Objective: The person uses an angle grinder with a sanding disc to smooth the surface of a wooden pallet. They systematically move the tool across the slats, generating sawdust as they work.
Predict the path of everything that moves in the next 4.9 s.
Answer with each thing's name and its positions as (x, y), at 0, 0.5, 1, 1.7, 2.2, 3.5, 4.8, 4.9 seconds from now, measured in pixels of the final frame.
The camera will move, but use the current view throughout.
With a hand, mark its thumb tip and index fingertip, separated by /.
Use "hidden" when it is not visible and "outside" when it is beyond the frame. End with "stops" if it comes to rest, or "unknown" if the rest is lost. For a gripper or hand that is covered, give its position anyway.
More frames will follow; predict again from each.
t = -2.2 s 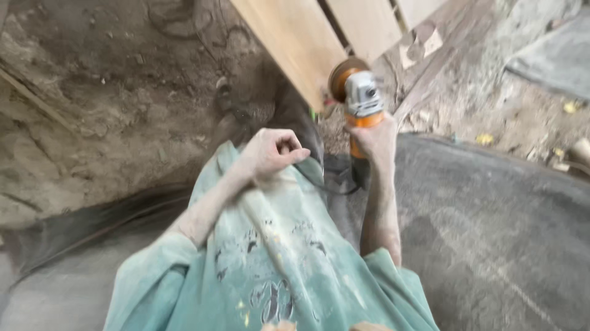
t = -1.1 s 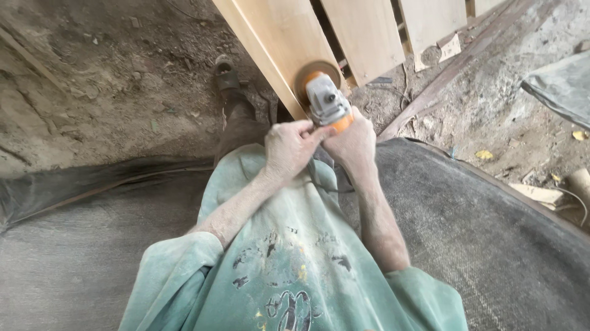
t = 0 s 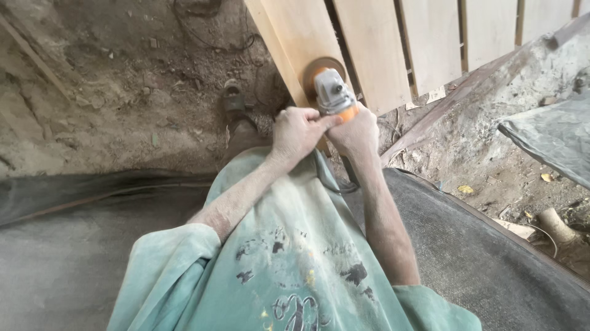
orange and silver angle grinder: (336, 98) (330, 73) (303, 8) outside (320, 50) (367, 79) (358, 151) (359, 147)
left hand: (338, 119)/(317, 136) (331, 94)/(316, 106) (303, 33)/(292, 52) outside (317, 69)/(296, 92) (340, 126)/(323, 127) (361, 170)/(346, 157) (362, 167)/(345, 159)
right hand: (333, 121)/(339, 115) (320, 95)/(334, 90) (287, 40)/(308, 38) outside (304, 69)/(325, 73) (348, 101)/(360, 92) (343, 162)/(359, 162) (344, 159)/(361, 158)

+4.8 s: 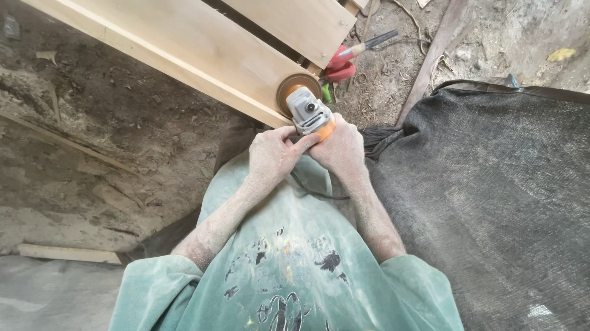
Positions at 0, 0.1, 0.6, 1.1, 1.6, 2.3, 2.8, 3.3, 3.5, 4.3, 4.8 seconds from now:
orange and silver angle grinder: (313, 118) (313, 113) (321, 114) (314, 113) (314, 111) (283, 89) (299, 105) (321, 103) (314, 117) (266, 92) (290, 149)
left hand: (319, 139)/(303, 132) (319, 135)/(304, 132) (323, 138)/(309, 132) (318, 132)/(305, 128) (318, 133)/(307, 124) (284, 115)/(277, 109) (300, 130)/(292, 121) (322, 126)/(309, 122) (317, 137)/(302, 137) (276, 117)/(269, 122) (286, 173)/(271, 171)
right hand: (304, 137)/(325, 126) (304, 134)/(326, 121) (314, 135)/(332, 124) (307, 133)/(326, 120) (306, 132)/(327, 120) (278, 114)/(298, 96) (297, 129)/(315, 119) (307, 124)/(327, 114) (307, 136)/(321, 125) (270, 115)/(280, 104) (282, 170)/(289, 158)

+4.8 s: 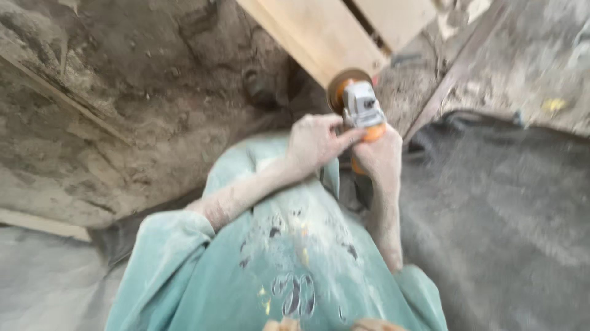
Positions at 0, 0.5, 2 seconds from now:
orange and silver angle grinder: (367, 115) (332, 94) (311, 93)
left hand: (364, 136)/(341, 135) (328, 111)/(311, 108) (305, 94)/(288, 90)
right hand: (352, 137)/(358, 127) (320, 102)/(334, 86) (294, 105)/(302, 104)

